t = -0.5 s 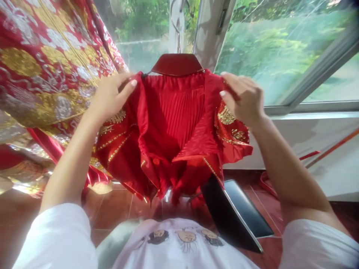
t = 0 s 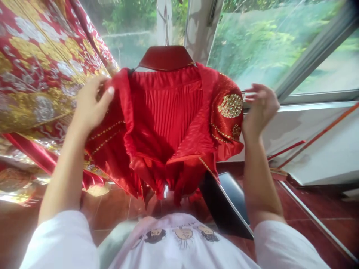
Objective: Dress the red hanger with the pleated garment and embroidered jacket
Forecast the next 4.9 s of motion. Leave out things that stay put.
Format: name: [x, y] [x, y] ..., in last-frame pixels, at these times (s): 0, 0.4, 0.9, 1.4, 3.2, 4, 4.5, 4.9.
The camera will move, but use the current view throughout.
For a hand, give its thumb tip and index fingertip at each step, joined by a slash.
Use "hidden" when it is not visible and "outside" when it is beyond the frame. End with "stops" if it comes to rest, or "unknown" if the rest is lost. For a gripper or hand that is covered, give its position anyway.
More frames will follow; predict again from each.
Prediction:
red pleated skirt with gold trim: [168, 131] [172, 127] [166, 124] [166, 123] [172, 122] [175, 120] [171, 121] [171, 122]
left hand: [114, 101]/[107, 85] [134, 148]/[131, 149] [146, 155]/[144, 157] [148, 174]/[143, 173] unknown
right hand: [255, 97]/[243, 89] [230, 152]/[236, 152] [190, 171]/[191, 170] [161, 169]/[165, 177] [161, 152]/[159, 160] [173, 156]/[173, 161] [168, 160]/[169, 163] [167, 163]/[167, 166]

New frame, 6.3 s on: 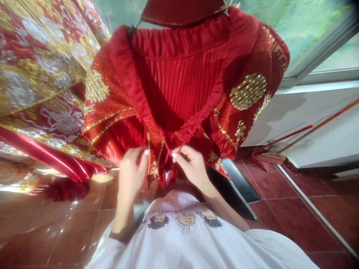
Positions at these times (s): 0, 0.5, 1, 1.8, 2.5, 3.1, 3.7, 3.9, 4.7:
red pleated skirt with gold trim: [179, 105] [178, 113] [174, 115] [176, 118] [177, 125] [175, 130] [175, 121] stops
left hand: [147, 152]/[147, 150] [159, 131]/[155, 139] [125, 111]/[123, 106] [173, 120]/[175, 118] [162, 56]/[128, 58] [134, 56]/[134, 67] [173, 73]/[167, 80] [172, 76]/[169, 81] [157, 58]/[149, 80]
right hand: [173, 154]/[172, 156] [202, 141]/[198, 143] [215, 109]/[215, 113] [194, 118]/[187, 122] [244, 53]/[247, 49] [187, 74]/[201, 59] [174, 73]/[166, 45] [174, 76]/[165, 50] [194, 63]/[201, 7]

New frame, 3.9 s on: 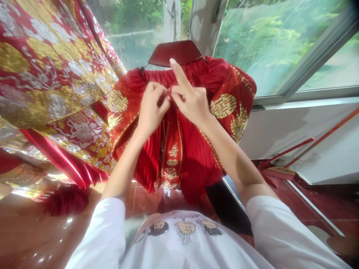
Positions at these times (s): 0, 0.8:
left hand: [171, 97]/[168, 101] [160, 86]/[154, 100]
right hand: [172, 97]/[166, 80] [186, 89]/[189, 57]

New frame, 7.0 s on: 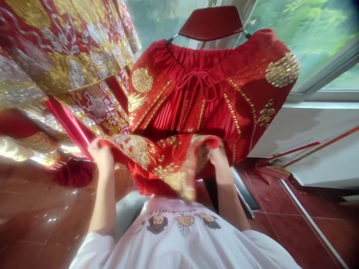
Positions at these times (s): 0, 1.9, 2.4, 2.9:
red pleated skirt with gold trim: [202, 105] [216, 109] [188, 121] [188, 123]
red jacket with gold embroidery: [160, 161] hidden hidden [125, 110]

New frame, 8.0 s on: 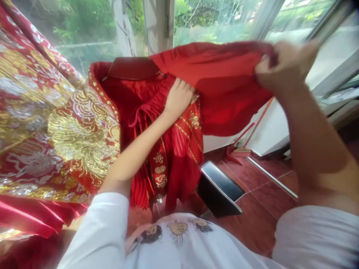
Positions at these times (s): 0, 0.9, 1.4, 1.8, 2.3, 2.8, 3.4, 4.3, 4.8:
red pleated skirt with gold trim: [163, 146] [146, 145] stops
red jacket with gold embroidery: [146, 105] [169, 129] [153, 126] [149, 122] [152, 123] [153, 123] [158, 125] [147, 130] [144, 124]
red hanger: [134, 69] [134, 69] [134, 69] [134, 69] [134, 69] [134, 69] [134, 69] [141, 72] [139, 68]
left hand: [195, 91]/[193, 86] [100, 75]/[97, 92] unknown
right hand: [259, 57]/[266, 53] [184, 84]/[181, 61] [167, 54]/[183, 63] [169, 50]/[183, 62] [182, 89]/[180, 88] [160, 142]/[171, 124] [186, 149]/[185, 149] [168, 156]/[171, 154] [170, 157]/[172, 154]

